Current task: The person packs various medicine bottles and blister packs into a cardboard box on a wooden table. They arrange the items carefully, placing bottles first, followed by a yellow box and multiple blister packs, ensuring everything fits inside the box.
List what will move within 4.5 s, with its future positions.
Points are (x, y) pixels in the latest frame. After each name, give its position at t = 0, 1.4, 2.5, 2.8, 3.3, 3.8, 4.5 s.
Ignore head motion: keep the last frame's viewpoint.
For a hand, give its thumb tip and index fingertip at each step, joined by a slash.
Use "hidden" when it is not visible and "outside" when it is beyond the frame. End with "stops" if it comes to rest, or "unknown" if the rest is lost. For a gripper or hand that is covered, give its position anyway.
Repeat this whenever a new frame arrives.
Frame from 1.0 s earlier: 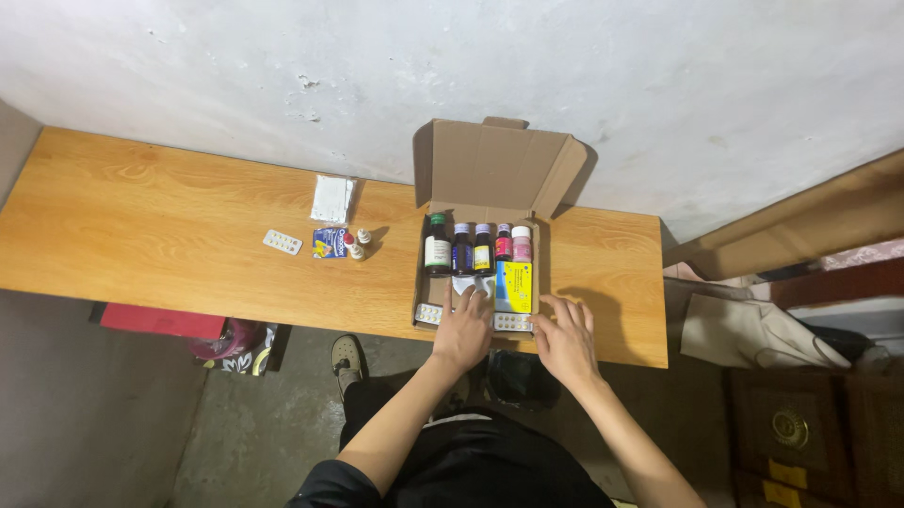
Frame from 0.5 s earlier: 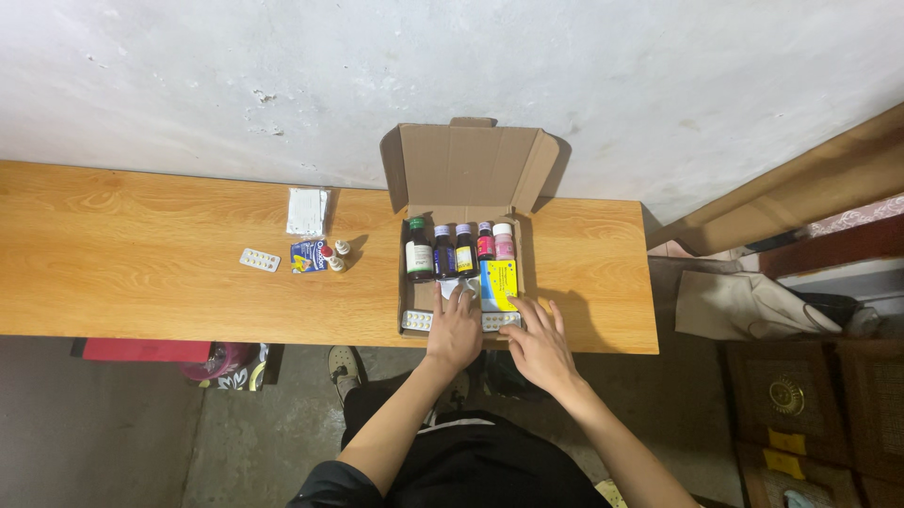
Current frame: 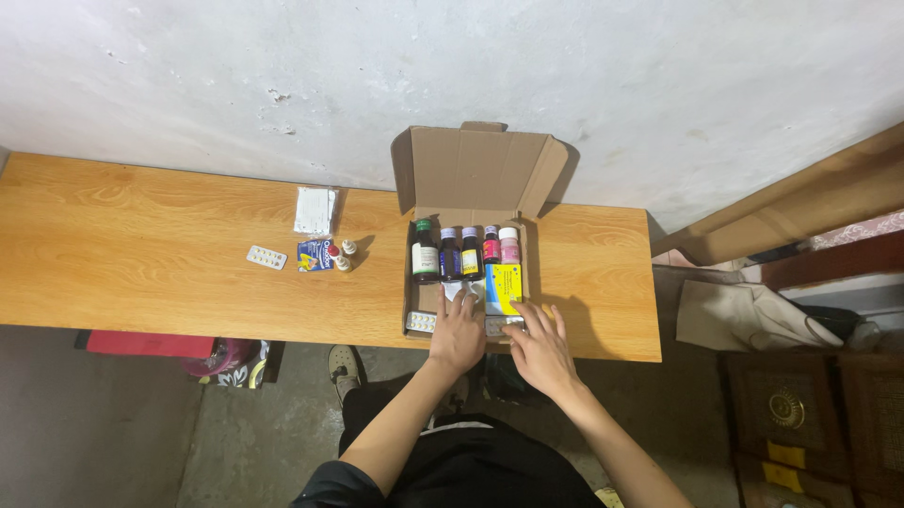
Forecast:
silver pill blister pack: (267, 257) (267, 257) (270, 254) (261, 268) (344, 299) (458, 294) (494, 321)
left hand: (481, 331)/(474, 319) (241, 292)/(246, 260) (256, 272)/(247, 258) (238, 273)/(231, 270) (319, 304)/(316, 296) (415, 315)/(420, 295) (449, 328)/(454, 310)
right hand: (517, 344)/(506, 330) (303, 329)/(287, 307) (306, 335)/(298, 309) (314, 344)/(309, 324) (378, 310)/(370, 283) (473, 297)/(472, 291) (510, 323)/(503, 315)

